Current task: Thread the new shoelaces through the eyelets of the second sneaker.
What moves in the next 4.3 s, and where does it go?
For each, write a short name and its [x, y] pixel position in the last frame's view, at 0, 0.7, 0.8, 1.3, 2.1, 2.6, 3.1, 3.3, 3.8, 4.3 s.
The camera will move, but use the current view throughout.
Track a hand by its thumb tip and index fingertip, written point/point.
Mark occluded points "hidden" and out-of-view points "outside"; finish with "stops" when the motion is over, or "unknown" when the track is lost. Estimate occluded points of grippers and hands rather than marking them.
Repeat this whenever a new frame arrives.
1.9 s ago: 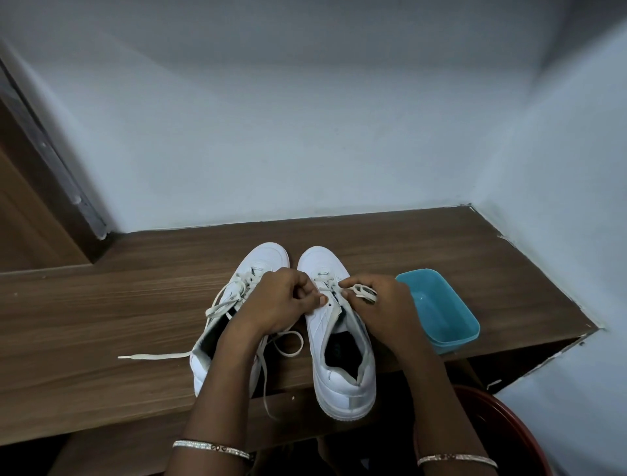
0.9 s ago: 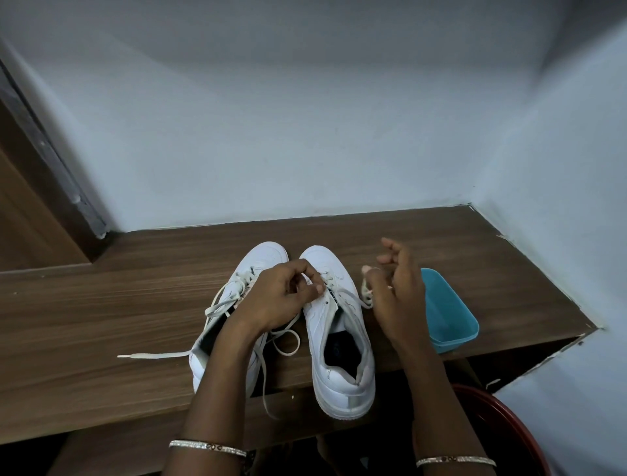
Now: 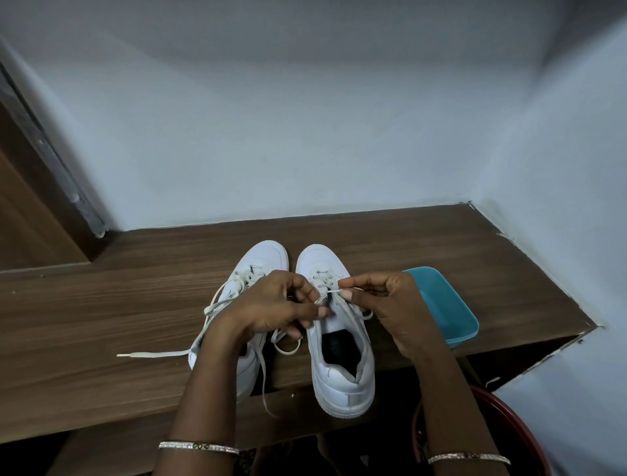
white shoelace: [331, 290] [330, 291] [330, 291] [325, 291] [323, 294] [323, 291] [321, 292] [321, 293] [324, 290] [317, 292]
left hand: [327, 313]/[318, 305] [316, 315]/[315, 307] [316, 312]/[317, 307] [321, 313]/[317, 303] [278, 246]/[280, 250] [299, 252]/[303, 263] [312, 298]/[304, 283] [313, 310]/[312, 293] [316, 291]/[319, 289] [280, 237]/[286, 253]
right hand: [343, 294]/[342, 281] [337, 293]/[340, 284] [337, 292]/[343, 285] [329, 304]/[337, 296] [340, 299]/[342, 271] [371, 283]/[360, 272] [364, 288]/[355, 274] [362, 289]/[344, 265] [349, 282]/[341, 268] [337, 284]/[343, 261]

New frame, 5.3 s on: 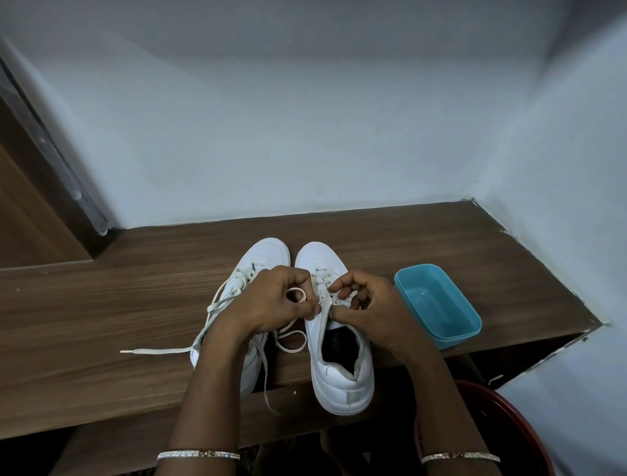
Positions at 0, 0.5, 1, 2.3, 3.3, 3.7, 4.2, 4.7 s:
white shoelace: [318, 289] [319, 287] [315, 284] [325, 267] [322, 278] [325, 278] [328, 283] [335, 285]
left hand: [317, 310]/[315, 308] [322, 298]/[312, 316] [317, 254]/[313, 257] [274, 262]/[271, 239] [300, 272]/[320, 235] [323, 263]/[330, 262] [337, 277]/[336, 280] [332, 280]/[328, 284]
right hand: [329, 309]/[332, 290] [333, 300]/[334, 289] [327, 278]/[327, 279] [434, 242]/[414, 243] [350, 266]/[349, 267] [348, 267]/[347, 259] [338, 303]/[341, 293] [344, 289]/[342, 292]

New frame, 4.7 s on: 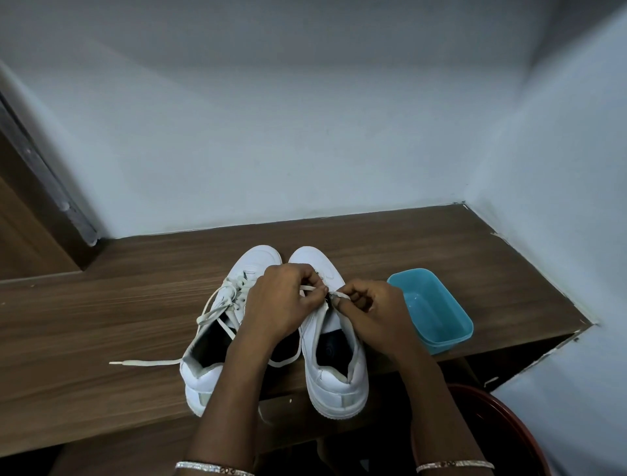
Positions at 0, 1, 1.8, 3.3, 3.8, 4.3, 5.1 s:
left hand: [323, 287]/[320, 291] [327, 289]/[322, 293] [333, 302]/[322, 293] [338, 325]/[312, 262] [339, 326]/[309, 280] [326, 315]/[315, 320] [299, 291]/[296, 305]
right hand: [335, 296]/[334, 299] [343, 286]/[339, 303] [339, 291]/[336, 292] [366, 278]/[360, 269] [391, 263]/[384, 270] [342, 295]/[338, 291] [343, 289]/[345, 299]

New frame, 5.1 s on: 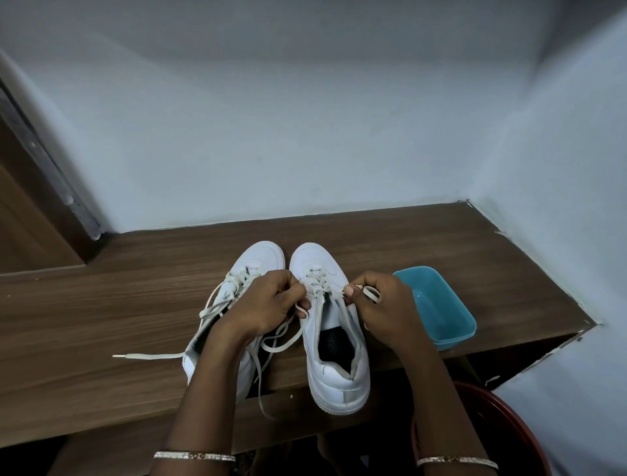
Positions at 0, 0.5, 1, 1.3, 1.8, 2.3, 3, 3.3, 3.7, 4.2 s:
white shoelace: [322, 291] [324, 290] [348, 295] [343, 293] [326, 289] [323, 293] [319, 292] [318, 294] stops
left hand: [301, 287]/[299, 301] [308, 295]/[307, 287] [350, 297]/[349, 283] [340, 287]/[338, 290] [334, 305]/[313, 309] [314, 315]/[309, 311] [302, 305]/[309, 307] [307, 308]/[311, 306] [286, 262]/[287, 273] [316, 299]/[304, 286]
right hand: [346, 286]/[348, 296] [357, 277]/[360, 259] [359, 267]/[357, 244] [347, 276]/[343, 260] [337, 293]/[343, 289] [335, 299]/[334, 293] [318, 308]/[320, 299] [319, 313]/[323, 301] [318, 314]/[325, 289] [343, 283]/[342, 272]

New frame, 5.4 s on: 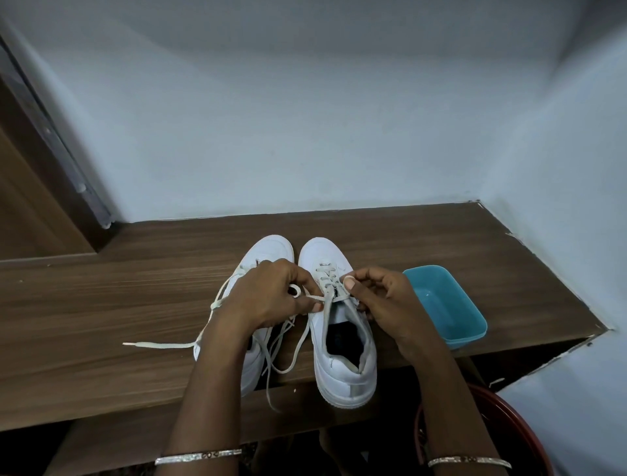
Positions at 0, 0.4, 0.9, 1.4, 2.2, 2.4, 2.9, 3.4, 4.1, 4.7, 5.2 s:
white shoelace: [326, 290] [324, 285] [323, 288] [326, 283] [323, 285] [324, 284] [324, 284] [322, 281] [331, 270] [349, 273] [331, 269]
left hand: [324, 303]/[321, 296] [290, 259]/[293, 274] [317, 262]/[296, 278] [324, 305]/[321, 310] [321, 293]/[317, 295] [322, 288]/[312, 298] [324, 287]/[313, 293] [320, 256]/[327, 251] [293, 266]/[291, 266] [355, 272]/[367, 255] [290, 245]/[301, 245]
right hand: [345, 279]/[342, 277] [345, 283]/[342, 274] [337, 306]/[337, 289] [336, 303]/[336, 287] [335, 305]/[331, 291] [335, 305]/[332, 292] [335, 304]/[333, 292] [326, 293]/[328, 286] [454, 241]/[442, 257] [360, 265]/[351, 287] [380, 256]/[376, 283]

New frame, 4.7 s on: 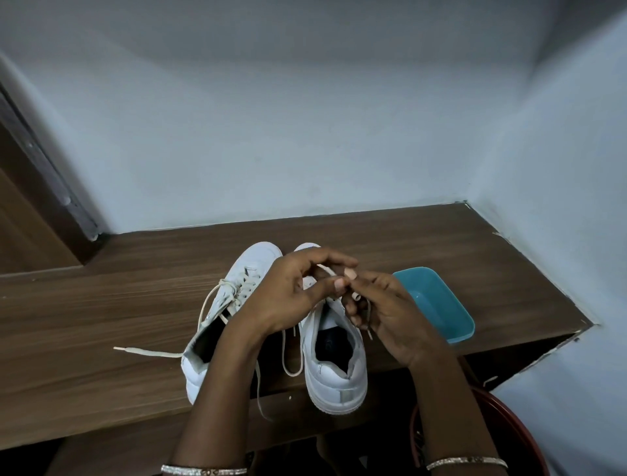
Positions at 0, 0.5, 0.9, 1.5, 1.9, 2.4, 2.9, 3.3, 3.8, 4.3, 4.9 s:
white shoelace: [336, 278] [318, 275] [324, 281] [325, 281] [325, 291] [329, 297] [330, 298] [337, 297] [328, 294] stops
left hand: [341, 277]/[353, 260] [277, 252]/[288, 252] [338, 287]/[351, 269] [324, 274]/[321, 275] [318, 291]/[312, 291] [325, 293]/[327, 292] [336, 302]/[327, 300] [345, 294]/[329, 288] [331, 293]/[322, 295] [339, 304]/[328, 300] [337, 333]/[311, 271]
right hand: [346, 270]/[338, 292] [366, 260]/[362, 287] [341, 273]/[336, 296] [319, 318]/[331, 296] [334, 309]/[337, 298] [339, 306]/[340, 301] [344, 304]/[342, 299] [346, 304]/[343, 299] [345, 301]/[342, 299] [346, 298]/[342, 299] [382, 272]/[380, 270]

